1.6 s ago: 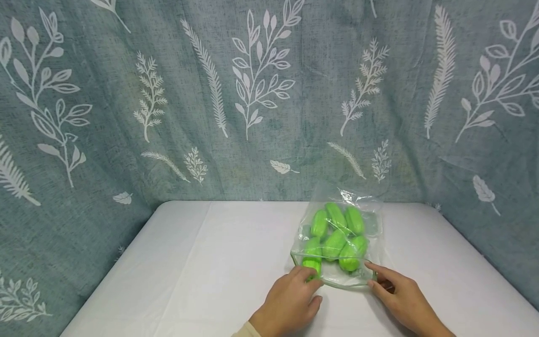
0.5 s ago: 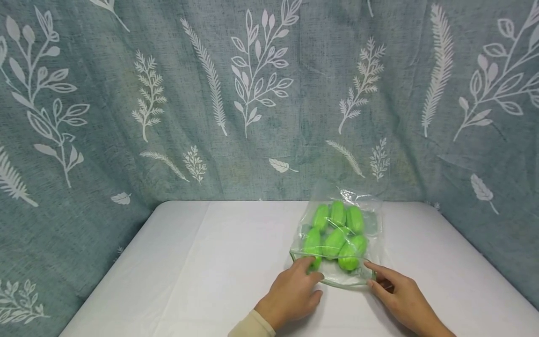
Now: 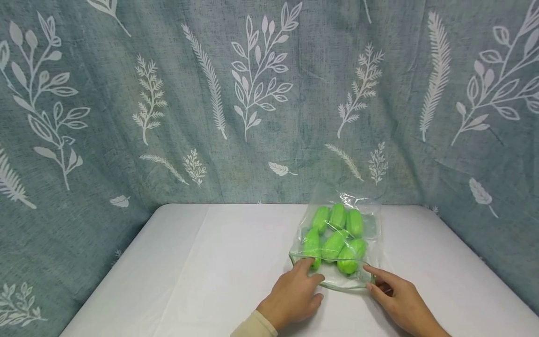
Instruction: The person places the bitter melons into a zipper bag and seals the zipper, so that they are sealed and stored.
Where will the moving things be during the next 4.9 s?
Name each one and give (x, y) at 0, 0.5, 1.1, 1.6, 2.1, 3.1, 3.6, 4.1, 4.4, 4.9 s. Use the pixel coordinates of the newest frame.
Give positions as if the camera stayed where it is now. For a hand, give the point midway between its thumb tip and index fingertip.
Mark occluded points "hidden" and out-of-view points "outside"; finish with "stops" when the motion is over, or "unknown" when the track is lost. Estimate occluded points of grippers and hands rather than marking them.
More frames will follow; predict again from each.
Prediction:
left hand: (326, 281) (328, 278) (327, 278) (330, 281) (331, 281) (347, 274) (363, 281) (373, 284) (374, 285) (367, 287)
right hand: (366, 271) (367, 269) (366, 269) (372, 273) (372, 279) (380, 291) (383, 297) (384, 298) (385, 299) (384, 293)

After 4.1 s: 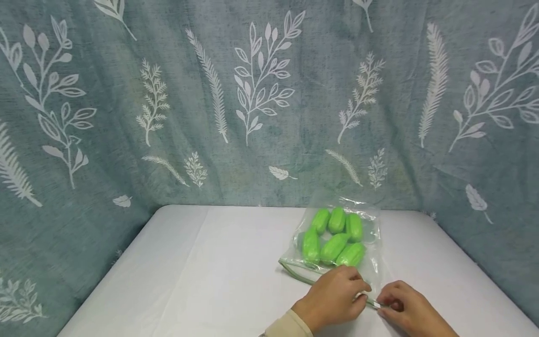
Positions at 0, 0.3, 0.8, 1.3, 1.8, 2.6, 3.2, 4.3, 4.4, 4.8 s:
right hand: (381, 302) (381, 303) (380, 298) (380, 293) (380, 290) stops

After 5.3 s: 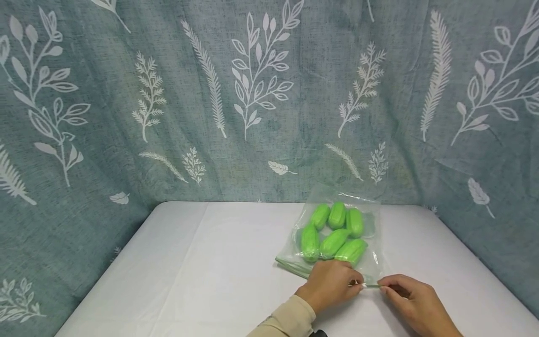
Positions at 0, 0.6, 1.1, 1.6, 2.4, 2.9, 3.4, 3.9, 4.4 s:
left hand: (365, 280) (367, 281) (358, 277) (347, 275) (339, 271) (334, 269) (326, 264) (314, 260) (307, 257)

